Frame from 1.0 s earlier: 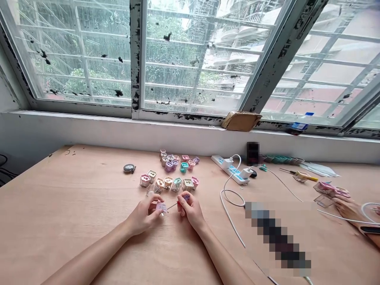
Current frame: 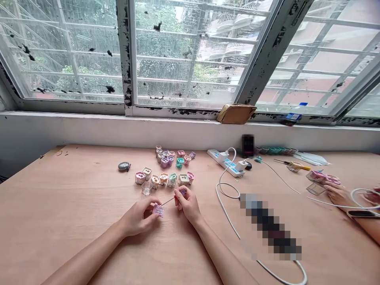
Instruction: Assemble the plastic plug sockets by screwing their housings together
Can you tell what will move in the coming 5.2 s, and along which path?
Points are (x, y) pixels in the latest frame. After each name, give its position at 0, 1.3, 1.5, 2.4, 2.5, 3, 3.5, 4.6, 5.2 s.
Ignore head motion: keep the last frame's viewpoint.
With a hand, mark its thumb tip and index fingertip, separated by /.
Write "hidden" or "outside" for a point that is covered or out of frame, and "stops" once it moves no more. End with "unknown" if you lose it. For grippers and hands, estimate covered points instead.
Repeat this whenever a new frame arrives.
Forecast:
light purple plastic housing top: (159, 211) (152, 201) (151, 201) (154, 203) (154, 203) (154, 207) (154, 206) (157, 213) (157, 214)
left hand: (158, 214)/(161, 206) (152, 206)/(153, 197) (151, 205)/(152, 197) (154, 208)/(155, 199) (154, 208)/(155, 199) (154, 209)/(156, 205) (154, 209)/(156, 207) (155, 216)/(159, 213) (156, 217)/(159, 214)

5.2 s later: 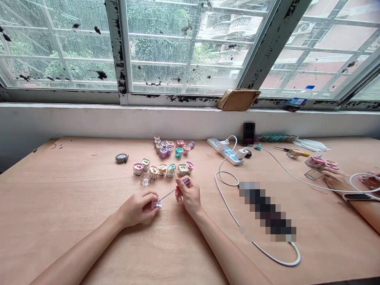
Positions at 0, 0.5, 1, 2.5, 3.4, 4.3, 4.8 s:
left hand: (155, 207)/(159, 204) (155, 207)/(159, 204) (155, 207)/(159, 204) (156, 205)/(160, 194) stops
right hand: (176, 178)/(180, 186) (176, 178)/(180, 186) (176, 178)/(180, 186) (176, 187)/(174, 186) (174, 192)/(179, 194) (175, 194)/(178, 196) (176, 194)/(178, 194)

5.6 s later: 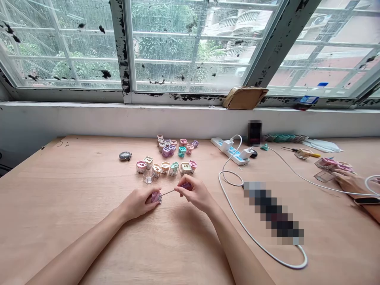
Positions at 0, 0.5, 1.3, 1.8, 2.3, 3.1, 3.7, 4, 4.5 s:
small screwdriver with red and purple handle: (176, 190) (176, 188) (179, 187) (183, 182) stops
light purple plastic housing top: (157, 197) (156, 197) (156, 196) (142, 173) (144, 172) (148, 173) stops
left hand: (157, 201)/(162, 190) (157, 201)/(162, 191) (157, 200)/(160, 193) (141, 179)/(141, 170) (147, 175)/(145, 172) (155, 174)/(150, 172) (154, 179)/(155, 169) (155, 178)/(153, 171) (152, 184)/(154, 170)
right hand: (174, 186)/(180, 189) (175, 184)/(179, 187) (178, 178)/(182, 187) (185, 173)/(187, 183) (184, 173)/(186, 182) (182, 173)/(185, 182) (183, 174)/(187, 184) stops

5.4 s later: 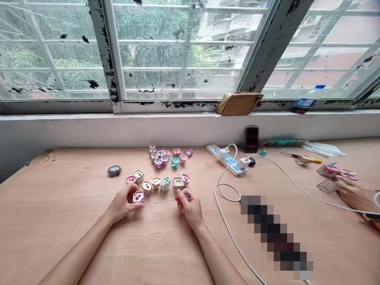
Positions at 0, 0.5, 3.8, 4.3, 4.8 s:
small screwdriver with red and purple handle: (176, 199) (177, 199) hidden (196, 184) (189, 185)
light purple plastic housing top: (138, 196) (138, 200) hidden (180, 193) (180, 193)
clear polygonal housing shell: (138, 201) (137, 205) hidden (179, 199) (179, 199)
pink-topped clear plastic housing: (186, 180) (186, 180) hidden hidden (202, 186)

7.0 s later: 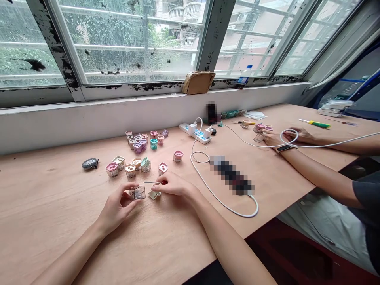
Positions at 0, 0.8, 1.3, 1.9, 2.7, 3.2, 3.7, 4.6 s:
small screwdriver with red and purple handle: (157, 183) (159, 177) (157, 177) (164, 166) (163, 171) (161, 174) stops
light purple plastic housing top: (163, 166) (163, 166) (163, 166) (167, 160) stops
cream square housing top: (154, 194) (157, 189) (157, 189) (157, 189) (157, 189) (158, 185) (139, 192) (138, 195)
clear square housing shell: (138, 192) (133, 196) (134, 194) (128, 186) (129, 179) stops
small translucent plastic insert: (138, 194) (133, 196) (148, 201) stops
left hand: (138, 199)/(136, 186) (136, 197)/(139, 187) (135, 195)/(136, 187) (129, 188)/(127, 172) (132, 197)/(139, 196) (131, 195)/(136, 190) (137, 198)/(138, 188) (136, 197)/(137, 195)
right hand: (152, 189)/(163, 192) (155, 180)/(155, 184) (154, 180)/(158, 186) (161, 169)/(161, 171) (163, 168)/(162, 168) (157, 179)/(154, 181) (140, 186)/(143, 181) (139, 190)/(136, 190)

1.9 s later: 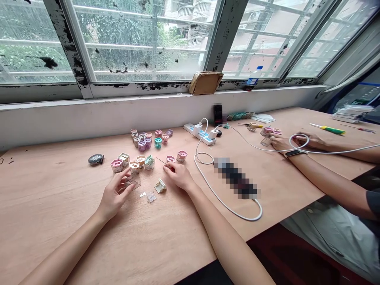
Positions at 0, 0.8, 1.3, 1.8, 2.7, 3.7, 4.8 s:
small screwdriver with red and purple handle: (167, 165) (167, 169) (165, 172) stops
cream square housing top: (160, 187) (160, 187) (161, 183) (143, 189) (142, 191) (140, 187) (141, 187)
small translucent plastic insert: (151, 198) (151, 198) (151, 198) (151, 198) (149, 197) (149, 185) (147, 186)
left hand: (133, 184)/(131, 169) (135, 193)/(142, 192) (134, 191)/(140, 186) (140, 194)/(141, 185) (140, 193)/(141, 191) (139, 192)/(138, 180) (141, 194)/(140, 182)
right hand: (165, 168)/(164, 170) (167, 167)/(166, 167) (160, 177)/(157, 179) (144, 183)/(146, 178) (143, 187)/(140, 186) (149, 189)/(147, 182) (149, 190)/(138, 183)

